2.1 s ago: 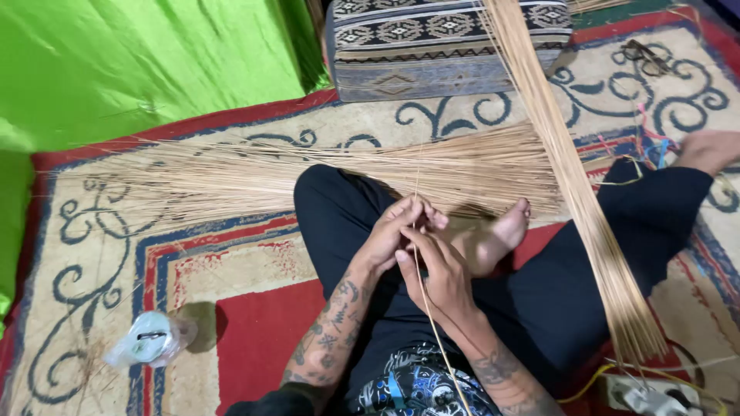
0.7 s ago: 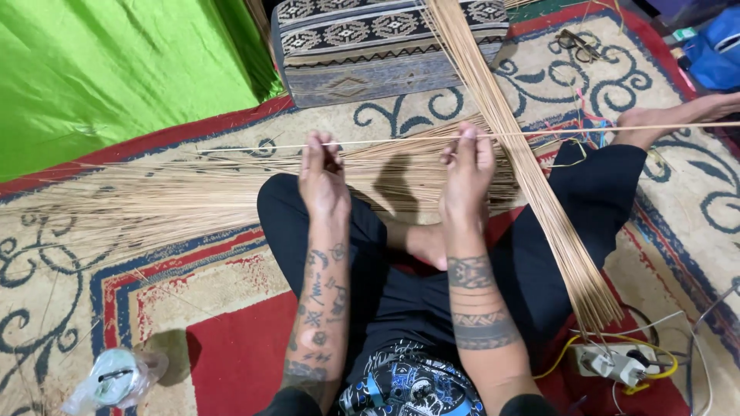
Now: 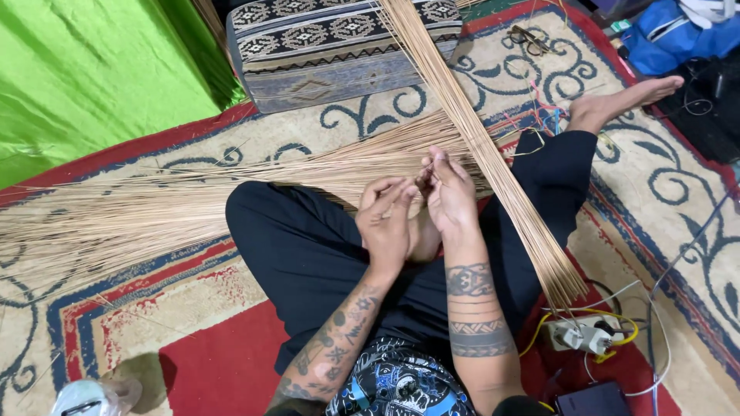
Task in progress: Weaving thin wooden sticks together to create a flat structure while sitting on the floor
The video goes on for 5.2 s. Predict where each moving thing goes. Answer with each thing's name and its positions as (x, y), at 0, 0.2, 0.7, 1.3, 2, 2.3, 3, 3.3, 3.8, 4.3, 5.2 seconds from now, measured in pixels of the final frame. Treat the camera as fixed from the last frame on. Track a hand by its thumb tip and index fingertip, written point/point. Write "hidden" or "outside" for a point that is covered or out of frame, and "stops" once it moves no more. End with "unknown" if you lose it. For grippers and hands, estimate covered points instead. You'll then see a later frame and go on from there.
thin wooden stick: (445, 150) (463, 161) (474, 125) (455, 121) (477, 129) (474, 134) (501, 127) (494, 122) (496, 137) (512, 139) (456, 137)
left hand: (413, 188)/(409, 179) (457, 218)/(451, 200) (423, 226)/(420, 216) (397, 239)/(403, 242) (398, 250)/(403, 242) (401, 247)/(406, 253) (389, 221)/(394, 218) (387, 216)/(390, 213) (384, 213)/(387, 208) (373, 210)/(376, 206) (372, 202)/(373, 202)
right hand: (440, 155)/(432, 149) (464, 151)/(453, 142) (449, 157)/(447, 154) (426, 172)/(418, 172) (448, 166)/(443, 160) (456, 159)/(447, 157) (431, 169)/(431, 175) (436, 164)/(432, 165) (450, 158)/(437, 153) (440, 166)/(437, 154) (413, 169)/(410, 163)

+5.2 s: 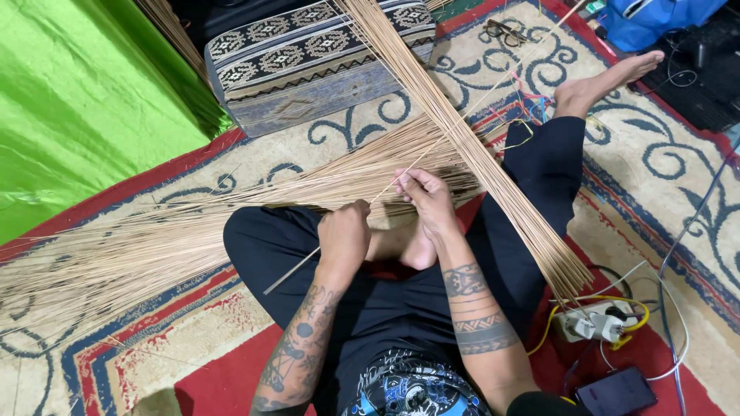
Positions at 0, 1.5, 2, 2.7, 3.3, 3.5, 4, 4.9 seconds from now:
thin wooden stick: (439, 140) (431, 149) (424, 172) (417, 181) (423, 169) (428, 143) (395, 167) (365, 174)
left hand: (365, 213)/(366, 213) (377, 206)/(376, 197) (375, 203)/(380, 194) (381, 213)/(383, 203) (376, 203)/(379, 199) (371, 187)/(377, 182) (366, 173)/(370, 167) (339, 186)/(341, 182)
right hand: (401, 176)/(397, 170) (400, 174)/(397, 178) (399, 173)/(396, 177) (424, 170)/(425, 175) (426, 159)/(427, 166) (428, 146)/(418, 145) (412, 162)/(413, 162) (397, 161)/(393, 155)

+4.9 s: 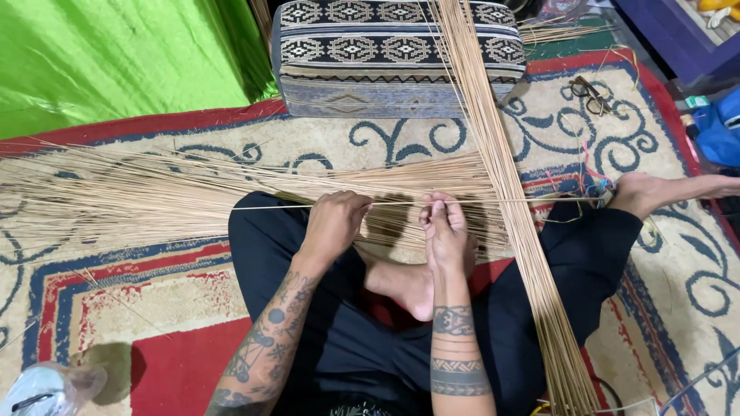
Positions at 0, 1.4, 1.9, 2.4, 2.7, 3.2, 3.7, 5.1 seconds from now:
thin wooden stick: (399, 203) (367, 213) (372, 206) (343, 218) (331, 224) (321, 224) (319, 218) hidden
left hand: (368, 208)/(371, 204) (379, 214)/(384, 214) (374, 209)/(379, 206) (394, 212)/(389, 215) (403, 216)/(399, 217) (381, 219)/(383, 218) (372, 213)/(374, 213) (423, 180)/(446, 155)
right hand: (438, 203)/(435, 195) (452, 204)/(450, 197) (484, 203)/(482, 193) (481, 202)/(479, 195) (474, 199)/(475, 205) (465, 200)/(460, 190) (463, 201)/(464, 190) (510, 220)/(512, 209)

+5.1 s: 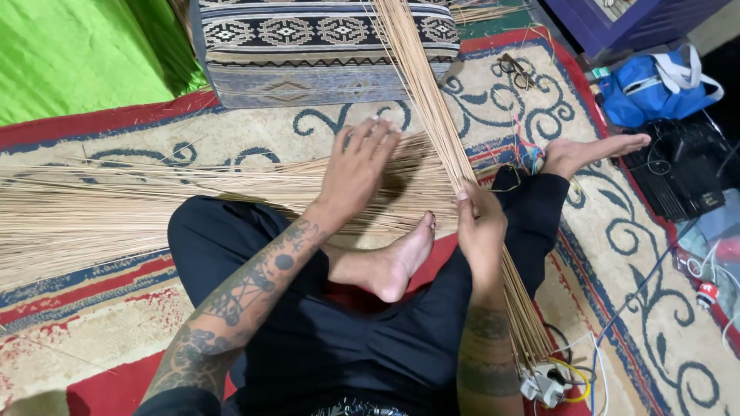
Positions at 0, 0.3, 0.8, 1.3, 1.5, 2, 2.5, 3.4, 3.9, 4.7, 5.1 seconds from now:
thin wooden stick: hidden hidden hidden (305, 182) (311, 195) (320, 199) (363, 199) (414, 188) (464, 186) (467, 171) (475, 168)
left hand: (377, 165)/(397, 136) (348, 205)/(346, 187) (337, 209)/(335, 204) (301, 184)/(305, 182) (335, 199)/(342, 196) (339, 206)/(350, 196) (335, 202)/(338, 197) (337, 224)/(338, 217) (358, 221)/(360, 215) (357, 271)/(355, 269) (343, 247)/(340, 247)
right hand: (463, 194)/(463, 183) (467, 185)/(469, 179) (470, 176)/(475, 173) (363, 227)/(360, 221) (360, 217)/(366, 198) (407, 171)/(395, 176) (477, 195)/(454, 190) (370, 200)/(351, 204) (356, 203)/(352, 199) (424, 200)/(414, 199) (395, 202)/(390, 197)

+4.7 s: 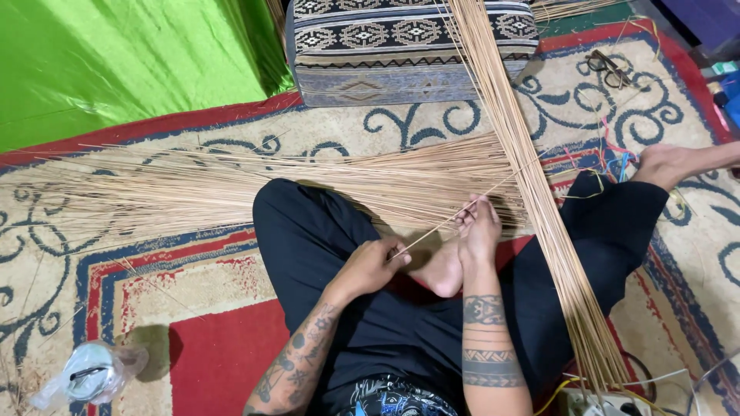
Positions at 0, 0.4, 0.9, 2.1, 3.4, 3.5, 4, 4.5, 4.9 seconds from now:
thin wooden stick: (530, 169) (539, 166) (529, 161) (517, 156) (494, 162) (491, 167) (476, 178) (461, 186) (451, 190)
left hand: (406, 258)/(406, 257) (396, 235)/(393, 235) (372, 218)/(374, 204) (388, 229)/(386, 213) stops
right hand: (483, 198)/(472, 197) (451, 197)/(447, 192) (420, 200)/(418, 204) (422, 198)/(415, 191) (431, 196)/(426, 194) (431, 198)/(428, 196) (427, 196)/(421, 202) (438, 192)/(425, 192) (435, 193)/(421, 196)

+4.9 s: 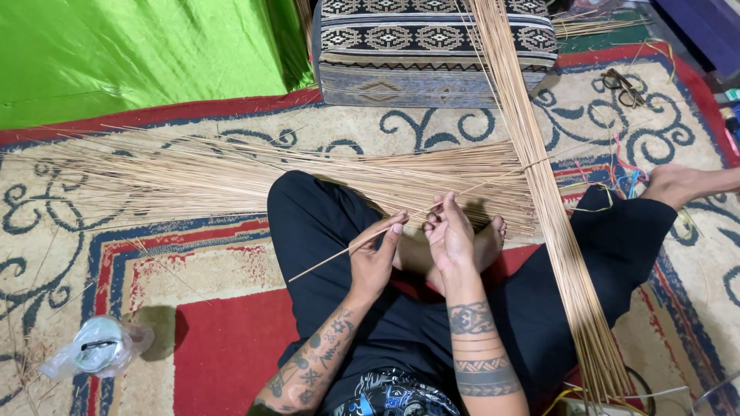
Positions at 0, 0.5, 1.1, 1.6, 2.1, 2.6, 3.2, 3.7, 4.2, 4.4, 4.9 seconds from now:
thin wooden stick: (468, 191) (462, 196) (456, 193) (438, 203) (412, 214) (405, 216) (396, 220) (389, 225) (386, 226) (383, 226) (377, 229)
left hand: (403, 225)/(404, 213) (397, 224)/(402, 211) (394, 223)/(396, 212) (390, 222)/(390, 211) stops

